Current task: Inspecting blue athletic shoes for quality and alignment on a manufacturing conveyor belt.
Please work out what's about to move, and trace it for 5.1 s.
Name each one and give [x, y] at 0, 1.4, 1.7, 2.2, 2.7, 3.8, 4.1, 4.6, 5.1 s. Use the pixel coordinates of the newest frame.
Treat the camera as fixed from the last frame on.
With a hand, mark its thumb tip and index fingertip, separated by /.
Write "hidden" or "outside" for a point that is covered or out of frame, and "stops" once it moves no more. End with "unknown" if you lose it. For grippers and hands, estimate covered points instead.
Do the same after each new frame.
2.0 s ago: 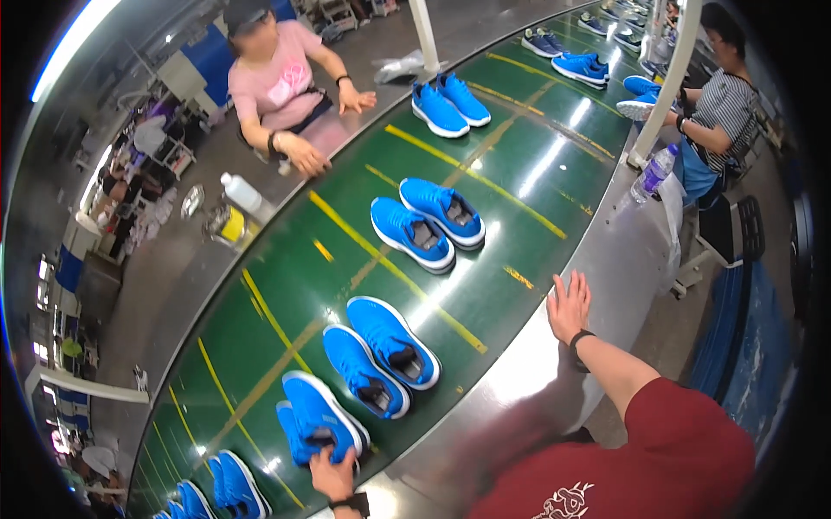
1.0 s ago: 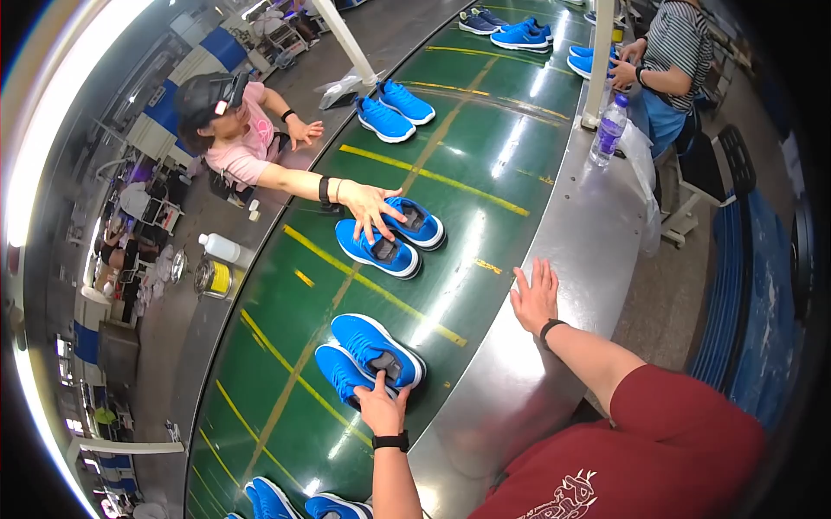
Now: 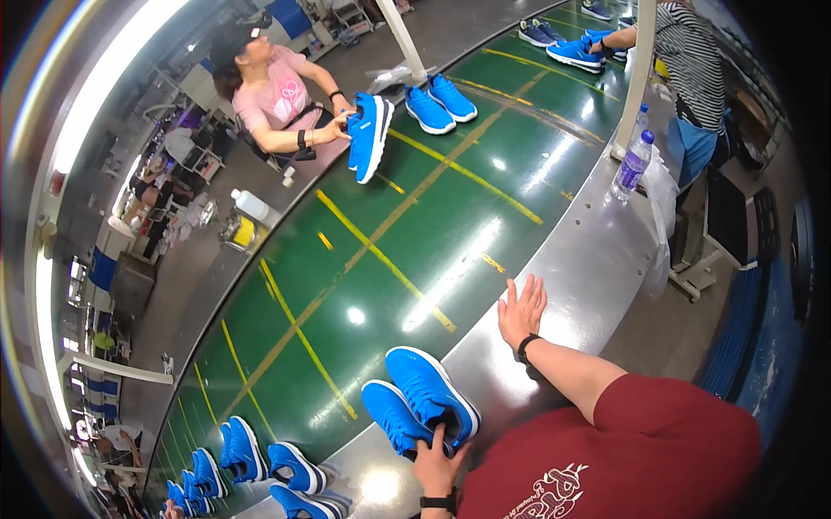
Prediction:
left hand: [470, 443]/[441, 426] [504, 428]/[478, 418] [504, 425]/[481, 416] [503, 429]/[485, 423] [504, 428]/[485, 420] [502, 430]/[485, 419] [503, 431]/[486, 420] [491, 441]/[476, 431] [455, 421]/[449, 409]
right hand: [500, 300]/[511, 278] [459, 393]/[445, 375] [456, 397]/[442, 379] [448, 393]/[440, 377] [443, 372]/[436, 352] [463, 400]/[447, 385] [462, 390]/[447, 377] [492, 419]/[472, 394] [479, 443]/[481, 439]

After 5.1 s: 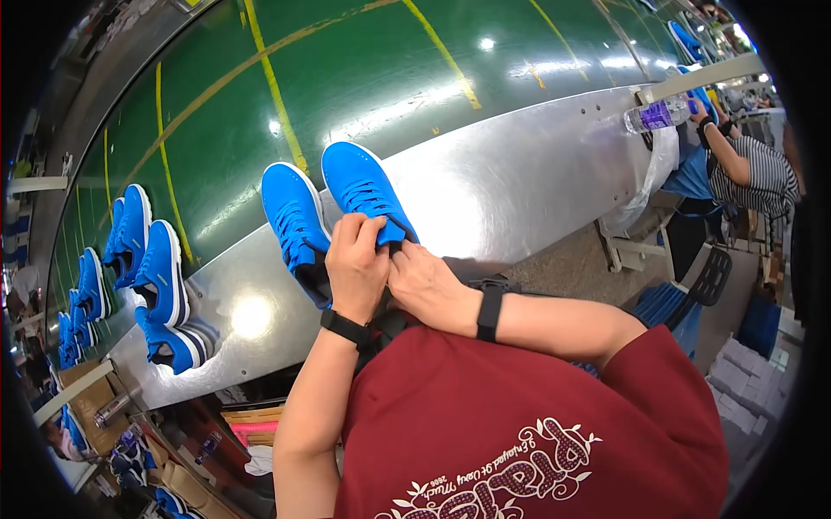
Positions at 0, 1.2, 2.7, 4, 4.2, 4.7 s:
blue athletic shoe: [299, 231] [295, 234] [307, 242] [317, 275] [315, 276] [310, 270]
left hand: [380, 243]/[381, 222] [322, 260]/[277, 223] [325, 274]/[294, 237] [307, 265]/[305, 235] [313, 272]/[294, 223] [322, 268]/[304, 232]
right hand: [399, 284]/[401, 280] [321, 247]/[304, 226] [342, 263]/[317, 223] [350, 281]/[349, 260] [302, 286]/[303, 233] [332, 251]/[310, 216]

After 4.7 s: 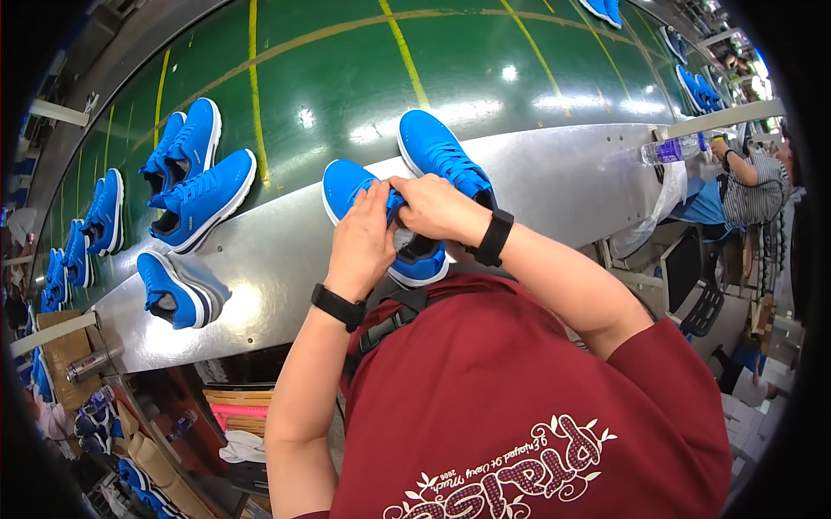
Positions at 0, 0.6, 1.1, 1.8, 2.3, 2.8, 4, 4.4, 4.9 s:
blue athletic shoe: [204, 200] [204, 200] [204, 200] [224, 197] [196, 262] [207, 261] stops
blue athletic shoe: [193, 141] [193, 141] [193, 141] [193, 141] [193, 141] [213, 139] [130, 298] stops
blue athletic shoe: [164, 152] [164, 152] [164, 152] [164, 152] [164, 152] [180, 142] [114, 315] [119, 320] [119, 320]
left hand: [394, 222]/[386, 183] [376, 236]/[365, 195] [400, 246]/[403, 230] [207, 221]/[201, 217] [209, 296]/[202, 306] [220, 205]/[209, 179] [139, 307]/[121, 304] [351, 238]/[336, 210] [367, 232]/[360, 213]
right hand: [407, 207]/[389, 173] [394, 251]/[381, 194] [408, 238]/[402, 201] [432, 236]/[419, 197] [432, 240]/[418, 199] [419, 243]/[412, 210] [416, 236]/[415, 203] [400, 238]/[394, 178] [410, 242]/[403, 188]

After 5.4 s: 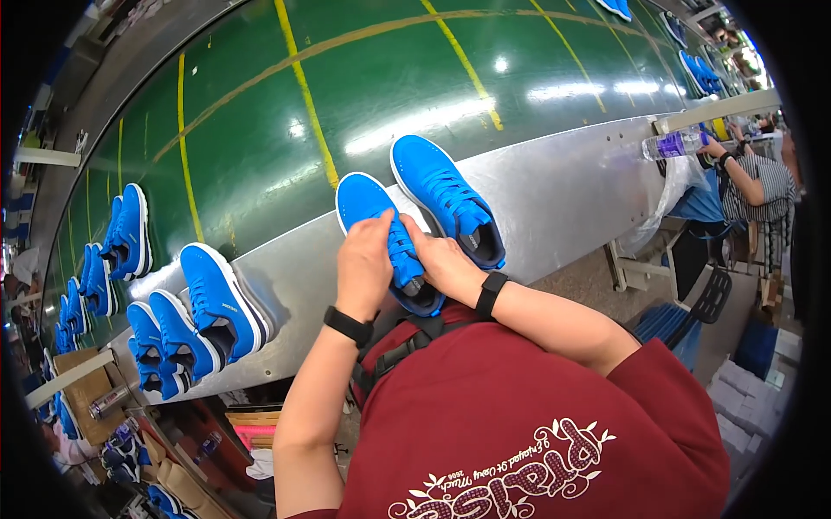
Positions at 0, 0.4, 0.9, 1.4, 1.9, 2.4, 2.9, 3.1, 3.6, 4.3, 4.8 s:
left hand: [383, 235]/[387, 212] [389, 235]/[393, 220] [384, 253]/[361, 220] [411, 268]/[353, 226] [418, 268]/[353, 233] [409, 280]/[354, 235] [366, 244]/[358, 232] [361, 237]/[354, 221] [380, 245]/[359, 209] [416, 286]/[343, 231] unknown
right hand: [425, 263]/[406, 214] [424, 266]/[404, 214] [423, 260]/[402, 218] [395, 235]/[387, 210] [394, 228]/[378, 213] [429, 269]/[405, 216] [422, 269]/[409, 216] [421, 269]/[407, 215] [420, 274]/[407, 218] [416, 211]/[390, 182] [382, 212]/[376, 187]

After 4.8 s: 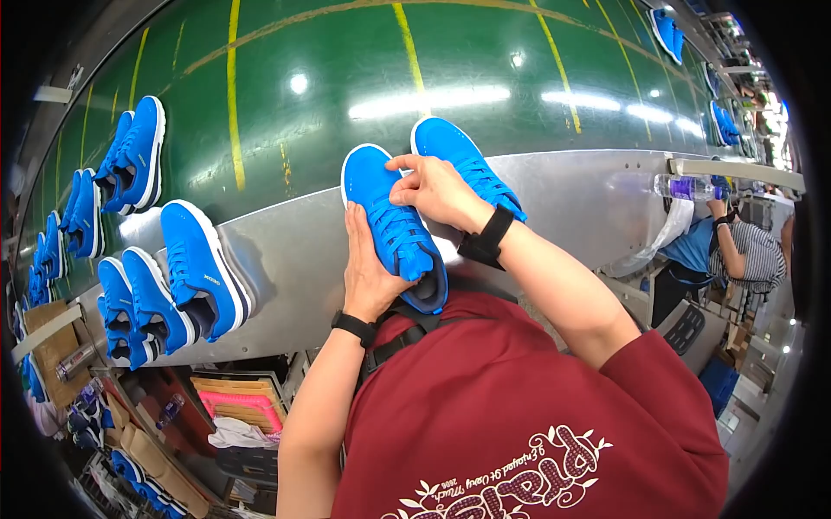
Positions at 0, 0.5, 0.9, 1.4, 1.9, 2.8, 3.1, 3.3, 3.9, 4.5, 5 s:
blue athletic shoe: [465, 169] [465, 169] [465, 169] [462, 184] [452, 183] [451, 178] [486, 167] [532, 123] [540, 11] [562, 30] [562, 30]
blue athletic shoe: [392, 227] [393, 230] [388, 226] [401, 209] [390, 198] [388, 188] [429, 189] [483, 128] [500, 9] [521, 17] [521, 17]
blue athletic shoe: [142, 153] [142, 153] [142, 153] [142, 153] [142, 153] [142, 153] [142, 153] [142, 153] [142, 153] [142, 153] [142, 125]
right hand: [394, 196]/[390, 167] [411, 173]/[400, 144] [460, 217]/[455, 191] [478, 272]/[455, 258] [445, 280]/[451, 249] [449, 273]/[453, 250] [490, 270]/[495, 233] [531, 203]/[540, 172] [535, 53]/[538, 23] [476, 246]/[490, 211] [472, 252]/[491, 213]

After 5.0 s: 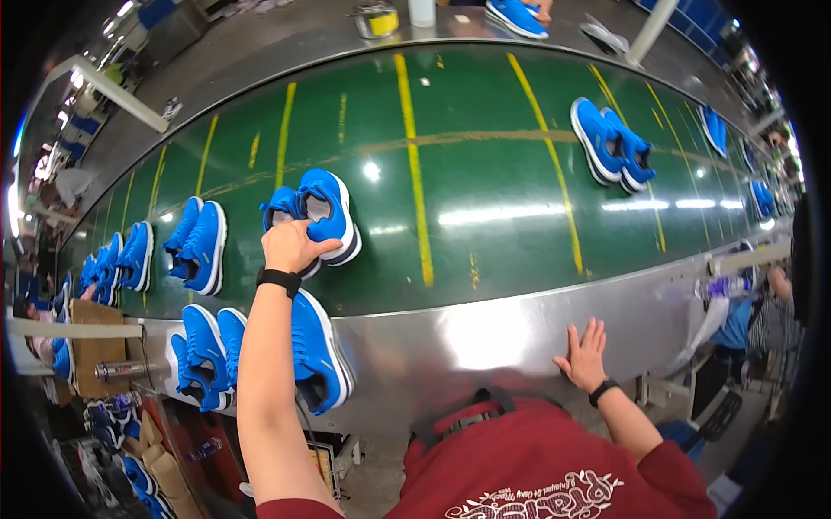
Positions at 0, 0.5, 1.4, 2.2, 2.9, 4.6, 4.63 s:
blue athletic shoe: [330, 215] [525, 328] [566, 329] stops
blue athletic shoe: [286, 221] [473, 330] [488, 347] stops
left hand: [339, 250]/[311, 233] [517, 398]/[507, 370] [552, 386]/[541, 377] [555, 387]/[548, 367] [554, 384]/[550, 360] [547, 359]/[546, 331] [546, 359]/[544, 333]
right hand: [553, 360]/[572, 327] [525, 356]/[539, 308] [571, 356]/[571, 332] [575, 340]/[564, 332] [572, 351]/[570, 335] [546, 366]/[565, 318] [545, 366]/[565, 318]

